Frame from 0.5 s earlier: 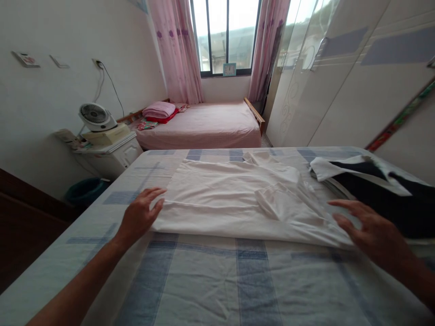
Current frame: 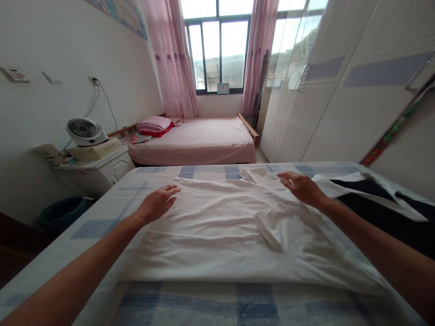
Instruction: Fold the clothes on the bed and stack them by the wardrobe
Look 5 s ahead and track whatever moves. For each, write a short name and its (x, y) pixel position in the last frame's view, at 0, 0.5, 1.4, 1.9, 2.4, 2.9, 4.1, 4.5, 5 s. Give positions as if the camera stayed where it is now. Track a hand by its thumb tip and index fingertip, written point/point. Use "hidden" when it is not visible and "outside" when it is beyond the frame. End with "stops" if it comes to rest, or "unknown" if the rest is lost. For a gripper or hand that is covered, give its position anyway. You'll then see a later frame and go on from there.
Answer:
white T-shirt with bow print: (238, 228) (226, 230) (233, 237) (239, 238) (233, 241) (239, 241) (238, 239) (241, 243) (269, 240)
left hand: (175, 200)/(182, 192) (180, 185)/(185, 183) (155, 216)/(159, 216) (148, 202)/(149, 202) (142, 237)/(148, 235) (178, 224)/(180, 209) (147, 230)/(138, 243) (159, 235)/(154, 237) unknown
right hand: (281, 182)/(275, 180) (252, 164)/(254, 165) (318, 239)/(310, 235) (335, 214)/(328, 208) (326, 255)/(316, 250) (300, 201)/(304, 205) (269, 253)/(258, 228) (278, 267)/(266, 238) (356, 219)/(329, 209)

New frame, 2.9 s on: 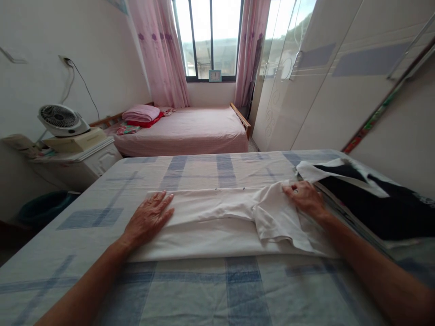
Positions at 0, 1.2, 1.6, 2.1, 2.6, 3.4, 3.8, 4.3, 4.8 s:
white T-shirt with bow print: (230, 223) (229, 220) (231, 223) (257, 220) (280, 217) (280, 224) (263, 167) (230, 137) (233, 218)
left hand: (171, 210)/(172, 196) (140, 216)/(131, 228) (152, 219)/(147, 222) unknown
right hand: (286, 185)/(290, 188) (256, 230)/(247, 210) (263, 241)/(254, 218) (332, 195)/(310, 189) (316, 202)/(311, 193) (247, 193)/(239, 196) (310, 113)/(298, 112) (273, 110)/(266, 106) (290, 258)/(281, 245)

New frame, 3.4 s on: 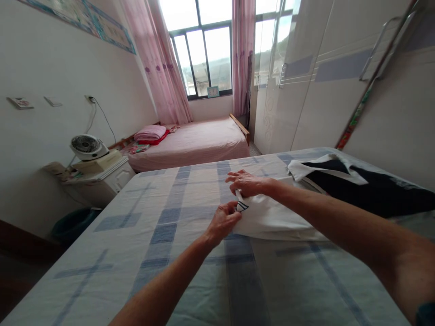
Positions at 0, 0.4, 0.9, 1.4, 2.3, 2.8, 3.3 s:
white T-shirt with bow print: (272, 216) (244, 167) (220, 147) (228, 211) (227, 199) (296, 139) hidden
left hand: (244, 215)/(246, 212) (206, 146)/(205, 148) (190, 125)/(192, 127) (208, 263)/(219, 243) (206, 222)/(212, 211) (196, 209)/(204, 208) (197, 210)/(204, 211)
right hand: (242, 191)/(235, 194) (269, 125)/(263, 125) (248, 124)/(243, 121) (276, 239)/(270, 231) (241, 196)/(242, 194) (322, 108)/(320, 97) unknown

